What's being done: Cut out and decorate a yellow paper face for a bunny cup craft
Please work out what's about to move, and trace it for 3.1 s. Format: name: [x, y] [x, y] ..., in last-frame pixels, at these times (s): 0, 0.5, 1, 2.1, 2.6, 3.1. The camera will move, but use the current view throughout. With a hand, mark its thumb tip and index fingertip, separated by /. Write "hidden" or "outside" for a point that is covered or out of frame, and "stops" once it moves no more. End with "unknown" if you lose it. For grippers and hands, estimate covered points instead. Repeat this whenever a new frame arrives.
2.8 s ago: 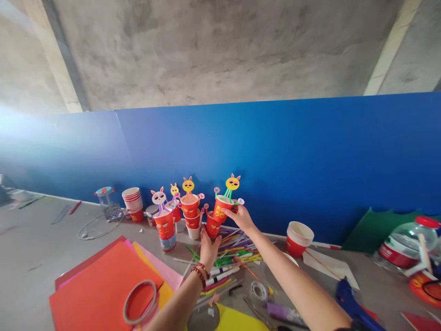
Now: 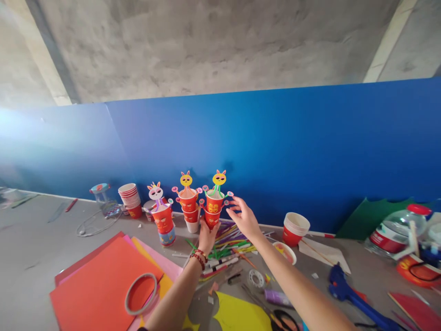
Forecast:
right hand: [228, 209]/[230, 197] [245, 231]/[243, 227] [226, 239]/[224, 235] [225, 239]/[223, 238] [225, 239]/[223, 236] [226, 238]/[225, 234]

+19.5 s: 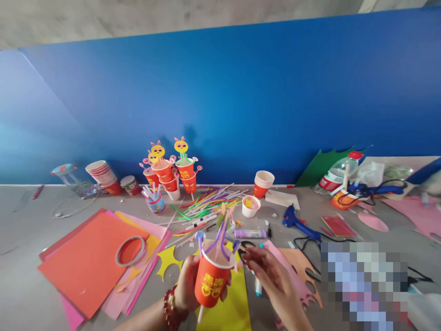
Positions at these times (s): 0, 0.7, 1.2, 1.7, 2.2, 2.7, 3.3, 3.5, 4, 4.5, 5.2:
red cup puppet with pink face and purple straws: [213, 273] [213, 274] [213, 268] [212, 264] [209, 260] stops
blue hot glue gun: [295, 221] [295, 221] [295, 219] [304, 209] [290, 236] [267, 255] stops
left hand: [201, 254]/[226, 251] [202, 258]/[222, 259] [204, 257]/[224, 257] [203, 255]/[220, 261] [200, 248]/[221, 256] stops
right hand: [253, 263]/[248, 254] [309, 233]/[306, 226] [300, 228]/[298, 220] [307, 217]/[306, 209] [283, 245]/[275, 252] [267, 266]/[263, 269] [266, 264]/[268, 274] [266, 263]/[265, 269] [265, 264]/[269, 275] [267, 264]/[262, 265] [266, 263]/[261, 263]

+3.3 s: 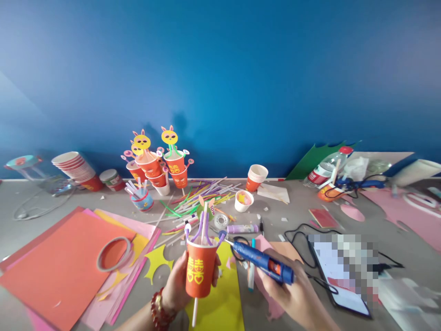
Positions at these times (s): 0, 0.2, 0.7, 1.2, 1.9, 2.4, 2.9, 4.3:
blue hot glue gun: [264, 261] [263, 261] [262, 260] [262, 260] [262, 260] [264, 263] [272, 255] [230, 269]
left hand: [190, 249]/[215, 256] [190, 249]/[215, 257] [189, 249]/[215, 255] [189, 249]/[214, 255] [189, 249]/[215, 255] [189, 251]/[215, 255] [190, 253]/[215, 257] [199, 271]/[206, 242]
right hand: [262, 267]/[264, 276] [262, 265]/[261, 271] [261, 266]/[264, 277] [263, 266]/[257, 267] [262, 266]/[257, 265] [262, 265]/[261, 271] [265, 261]/[264, 251] [235, 271]/[232, 267]

